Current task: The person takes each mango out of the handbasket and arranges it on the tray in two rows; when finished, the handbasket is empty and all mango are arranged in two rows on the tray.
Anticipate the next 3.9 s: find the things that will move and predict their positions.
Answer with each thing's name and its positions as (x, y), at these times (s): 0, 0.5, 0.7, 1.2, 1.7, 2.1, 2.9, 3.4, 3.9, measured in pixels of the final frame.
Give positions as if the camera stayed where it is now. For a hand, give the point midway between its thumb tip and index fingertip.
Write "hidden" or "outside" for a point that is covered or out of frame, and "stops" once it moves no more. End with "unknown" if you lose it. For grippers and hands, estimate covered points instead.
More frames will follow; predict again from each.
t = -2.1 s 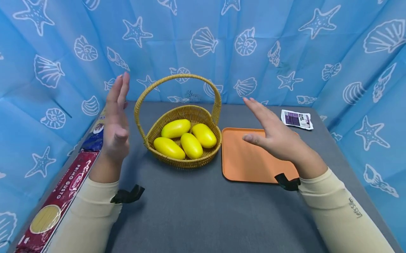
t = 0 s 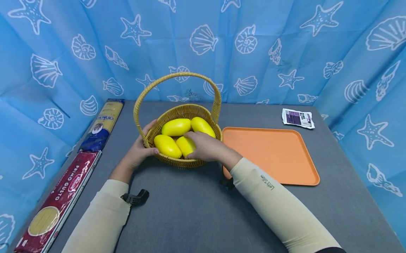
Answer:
yellow mango: (187, 146) (187, 140) (189, 138) (201, 133) (219, 133) (232, 129) (243, 136) stops
right hand: (188, 147) (190, 139) (192, 137) (205, 132) (223, 132) (237, 126) (246, 131) stops

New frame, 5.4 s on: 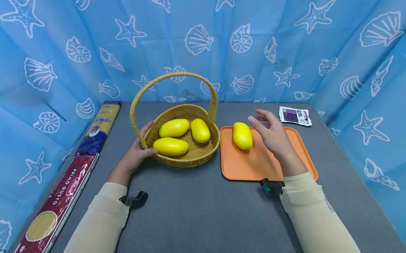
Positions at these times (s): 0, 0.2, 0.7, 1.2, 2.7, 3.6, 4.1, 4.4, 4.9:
yellow mango: (171, 146) (171, 146) (171, 146) (171, 146) (165, 148) (165, 147) (167, 137) (167, 134) (178, 136)
right hand: (256, 113) (255, 111) (249, 111) (215, 131) (171, 148) (170, 149) (173, 137) (175, 133) (187, 135)

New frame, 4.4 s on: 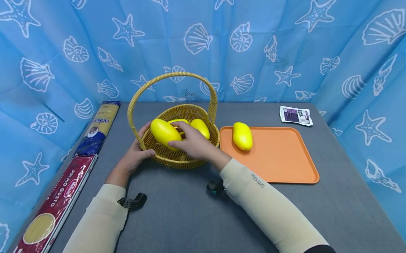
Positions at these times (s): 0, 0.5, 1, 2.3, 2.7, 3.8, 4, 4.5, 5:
yellow mango: (166, 134) (177, 137) (194, 139) (262, 128) (271, 129) (271, 137) stops
right hand: (173, 133) (186, 136) (203, 140) (271, 129) (280, 127) (281, 133) stops

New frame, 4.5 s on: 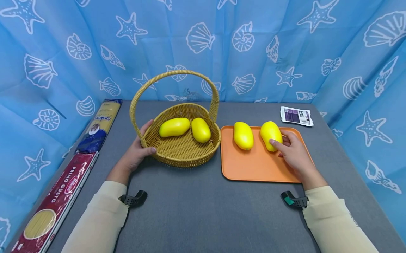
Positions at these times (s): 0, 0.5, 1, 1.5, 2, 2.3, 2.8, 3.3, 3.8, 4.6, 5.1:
yellow mango: (201, 130) (201, 130) (201, 130) (201, 130) (201, 130) (201, 130) (201, 130) (201, 130) (195, 127) (191, 130) (188, 129)
right hand: (279, 134) (280, 133) (287, 130) (291, 123) (269, 126) (246, 137) (213, 137) (197, 125) (191, 132) (197, 134) (195, 130)

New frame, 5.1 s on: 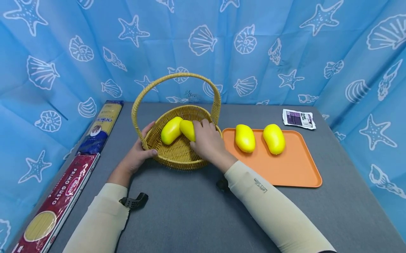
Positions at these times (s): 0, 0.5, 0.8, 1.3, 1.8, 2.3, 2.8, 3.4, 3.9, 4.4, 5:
yellow mango: (190, 131) (193, 126) (200, 131) (220, 145) (235, 157) (238, 162) (238, 163) stops
right hand: (196, 132) (198, 126) (206, 132) (225, 146) (240, 158) (243, 162) (243, 163) (248, 160) (251, 154) (261, 144) (243, 130)

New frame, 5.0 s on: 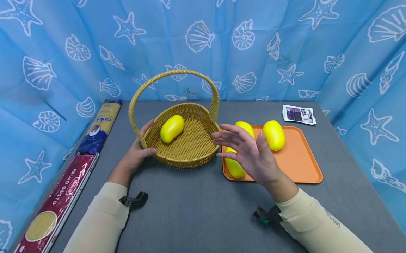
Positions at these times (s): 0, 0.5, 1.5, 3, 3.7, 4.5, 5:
yellow mango: (172, 129) (172, 129) (172, 129) (171, 138) (172, 131) (182, 129) (198, 136)
right hand: (241, 128) (208, 117) (173, 118) (176, 136) (179, 132) (186, 130) (201, 136)

